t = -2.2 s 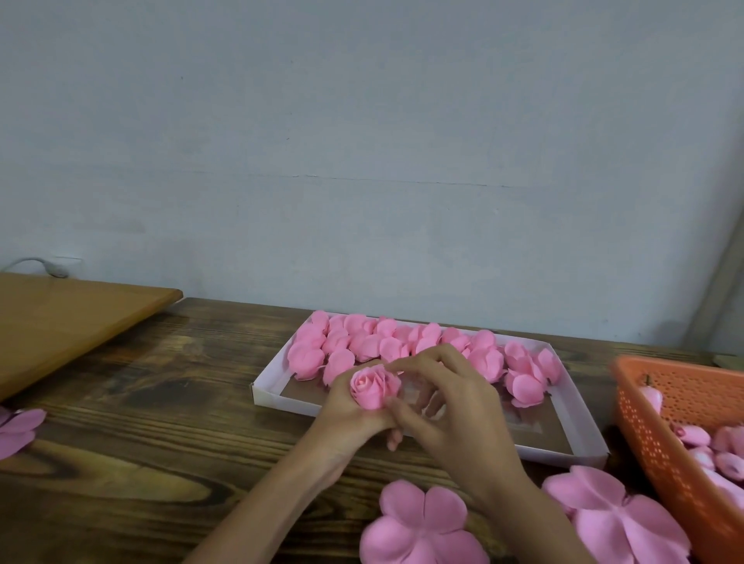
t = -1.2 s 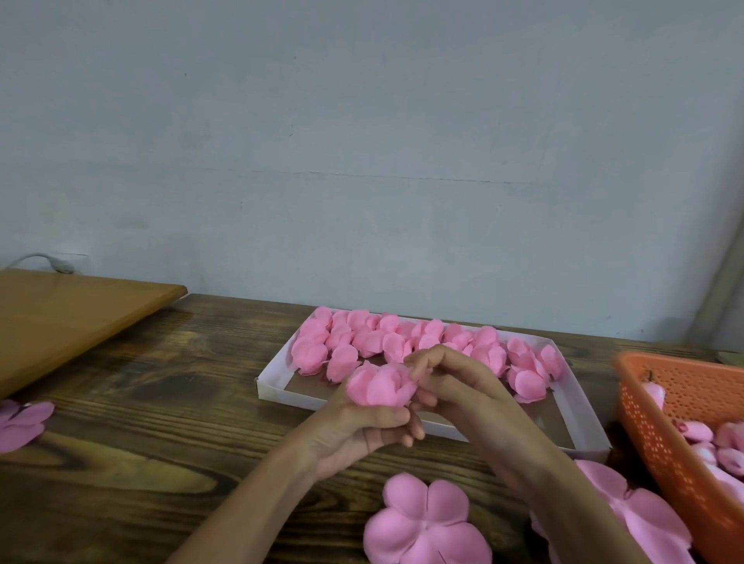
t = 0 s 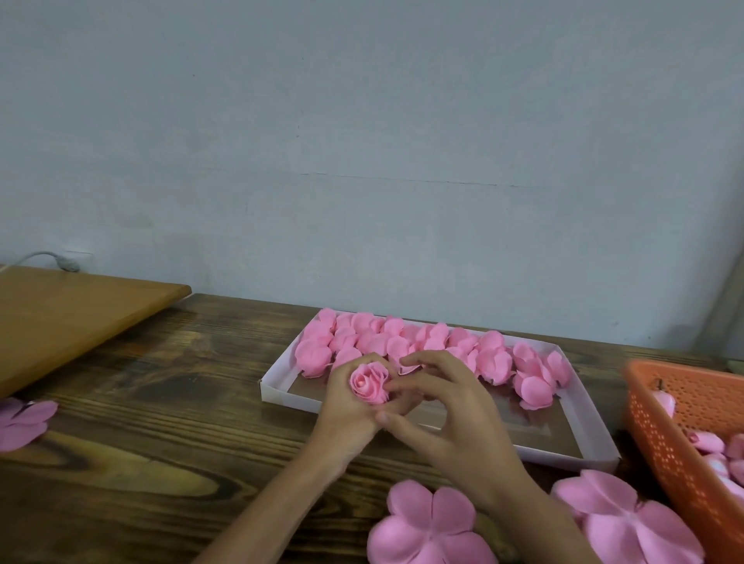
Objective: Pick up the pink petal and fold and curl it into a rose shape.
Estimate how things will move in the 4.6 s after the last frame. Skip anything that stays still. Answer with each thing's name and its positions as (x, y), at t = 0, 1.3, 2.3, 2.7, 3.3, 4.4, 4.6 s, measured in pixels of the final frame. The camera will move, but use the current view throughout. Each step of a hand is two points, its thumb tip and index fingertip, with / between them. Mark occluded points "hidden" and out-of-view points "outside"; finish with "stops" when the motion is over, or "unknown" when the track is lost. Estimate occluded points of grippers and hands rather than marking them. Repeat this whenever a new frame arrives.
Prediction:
pink foam rose: (370, 383) (360, 387) (364, 392) (367, 389) (370, 395) (354, 383) (358, 383)
left hand: (422, 394)/(401, 387) (398, 360)/(402, 357) (399, 355)/(388, 397) (402, 350)/(401, 397) (404, 355)/(401, 401) (384, 345)/(398, 368) (389, 346)/(404, 351)
right hand: (381, 415)/(383, 385) (360, 420)/(367, 373) (366, 388)/(362, 409) (369, 401)/(354, 379) (376, 388)/(361, 396) (362, 416)/(361, 389) (359, 417)/(375, 389)

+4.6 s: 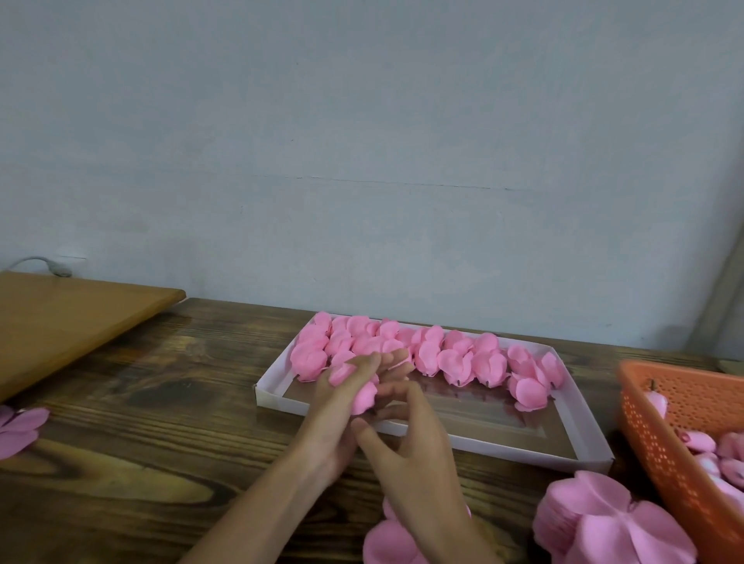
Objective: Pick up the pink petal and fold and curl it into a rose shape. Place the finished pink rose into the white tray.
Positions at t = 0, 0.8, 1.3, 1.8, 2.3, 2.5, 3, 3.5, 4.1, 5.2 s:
pink foam rose: (353, 387) (366, 400) (369, 397) (368, 396) (347, 379) (371, 393) (371, 401) (346, 359) hidden (379, 361)
pink five-lobed petal sheet: (393, 538) (393, 538) (393, 538) (393, 538) (393, 538) (393, 538) (393, 538) (393, 538) (393, 538) (471, 556)
left hand: (384, 350)/(399, 354) (389, 360)/(400, 385) (381, 348)/(405, 362) (384, 353)/(401, 378) (398, 369)/(379, 386) (419, 393)/(406, 398) (384, 396)/(384, 394) (381, 361)/(364, 361) (412, 358)/(391, 349) (421, 505)/(424, 492)
right hand: (354, 421)/(370, 393) (375, 404)/(386, 402) (380, 400)/(387, 390) (383, 401)/(389, 404) (406, 401)/(376, 397) (413, 391)/(385, 374) (370, 415)/(368, 400) (430, 371)/(425, 362) (463, 355)/(460, 353) (612, 258)/(610, 262)

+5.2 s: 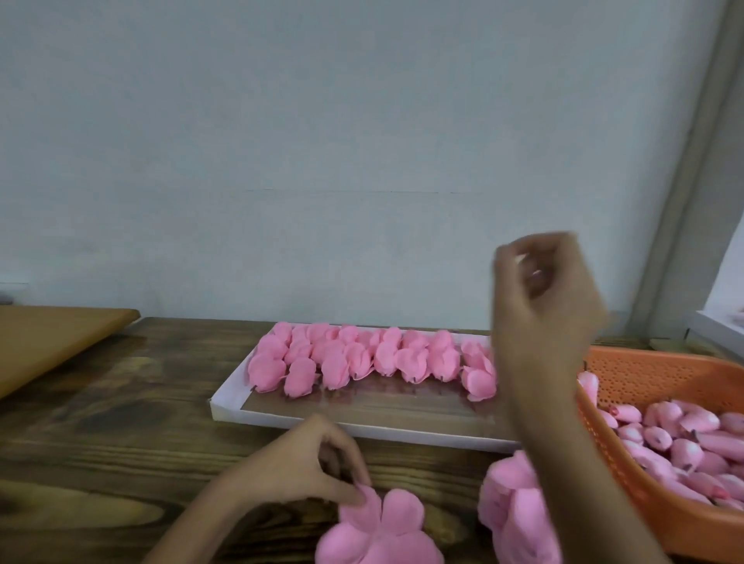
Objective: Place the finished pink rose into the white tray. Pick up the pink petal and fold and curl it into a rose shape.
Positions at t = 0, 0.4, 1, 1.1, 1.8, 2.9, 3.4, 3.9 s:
pink five-lobed petal sheet: (379, 529) (373, 485) (336, 402) (333, 408) (321, 394) (314, 397) stops
pink foam bud: hidden hidden hidden hidden (345, 329) (333, 388) (338, 387) (335, 379)
left hand: (371, 499)/(373, 486) (357, 446)/(348, 437) (327, 390)/(329, 380) (328, 396)/(329, 377) (313, 379)/(309, 374) (309, 379)/(299, 386) (324, 378)/(321, 369) (317, 380)/(323, 371)
right hand: (513, 251)/(513, 255) (599, 404)/(592, 405) (643, 502)/(635, 482) unknown

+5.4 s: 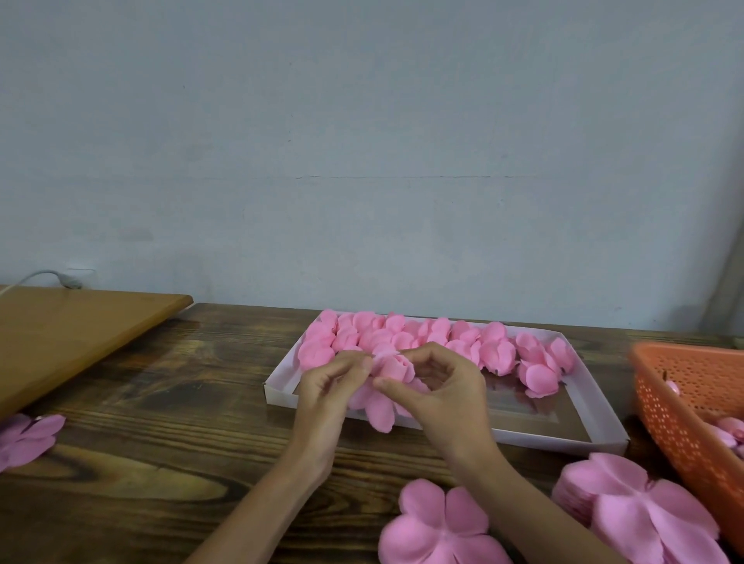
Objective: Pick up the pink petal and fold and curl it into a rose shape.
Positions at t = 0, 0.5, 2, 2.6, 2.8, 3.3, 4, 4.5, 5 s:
pink five-lobed petal sheet: (382, 393) (385, 389) (375, 397) (364, 422) (357, 424) (346, 417) (345, 404) (354, 405) (364, 410)
pink foam bud: (394, 369) (394, 369) (390, 375) (364, 398) (352, 400) (337, 399) (347, 392) (351, 392) (362, 404)
left hand: (367, 357)/(380, 364) (375, 360)/(381, 355) (344, 341)/(370, 355) (335, 348)/(386, 368) (332, 350)/(371, 374) (317, 352)/(350, 372) (319, 349)/(365, 376) (313, 350)/(366, 370) (369, 360)/(385, 382)
right hand: (375, 382)/(390, 366) (377, 382)/(393, 337) (368, 398)/(385, 378) (356, 428)/(383, 410) (356, 413)/(364, 414) (358, 457)/(347, 452) (338, 426)/(334, 419) (348, 424)/(347, 422) (361, 425)/(367, 395)

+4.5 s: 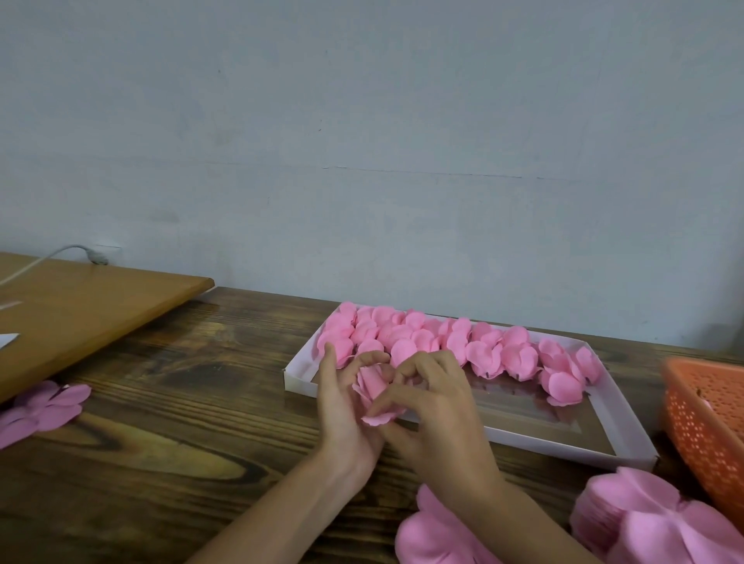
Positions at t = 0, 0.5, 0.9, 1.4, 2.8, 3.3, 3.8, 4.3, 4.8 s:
pink five-lobed petal sheet: (375, 398) (387, 404) (367, 401) (368, 396) (392, 396) (395, 399) (395, 406) (408, 416) (406, 410)
pink foam bud: (373, 385) (385, 397) (360, 393) (367, 390) (392, 393) (395, 396) (396, 402) (406, 411) (406, 408)
left hand: (337, 339)/(389, 363) (393, 354)/(408, 378) (348, 340)/(367, 377) (356, 338)/(388, 367) (442, 421)/(422, 380) (433, 421)/(423, 388) (445, 434)/(432, 388) (435, 446)/(437, 351) (432, 431)/(409, 323)
right hand: (369, 416)/(369, 414) (383, 418)/(392, 388) (364, 423)/(391, 402) (363, 421)/(385, 411) (409, 404)/(388, 372) (411, 408)/(392, 385) (409, 419)/(390, 395) (407, 426)/(403, 395) (406, 424)/(411, 404)

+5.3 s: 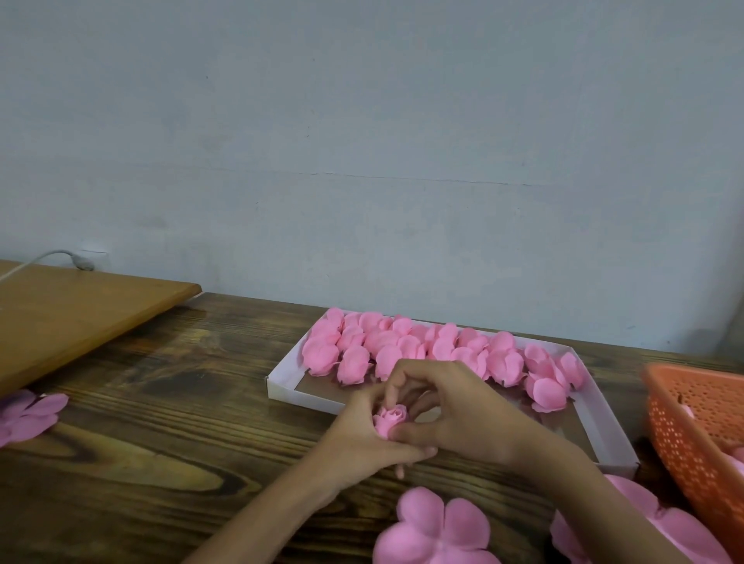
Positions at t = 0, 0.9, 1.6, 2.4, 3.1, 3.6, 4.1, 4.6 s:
pink five-lobed petal sheet: (389, 421) (347, 387) (345, 384) (347, 393) (348, 383) (333, 385) (339, 392) (342, 395)
left hand: (433, 451)/(422, 403) (386, 361)/(404, 375) (380, 350)/(384, 384) (390, 354)/(380, 401) (375, 346)/(383, 394) (347, 339)/(336, 387) (370, 359)/(348, 402) (375, 365)/(350, 403)
right hand: (392, 429)/(391, 406) (355, 403)/(350, 403) (352, 390)/(341, 401) (349, 390)/(344, 415) (349, 396)/(337, 395) (387, 397)/(408, 412) (440, 524)/(453, 510) (454, 509)/(433, 505)

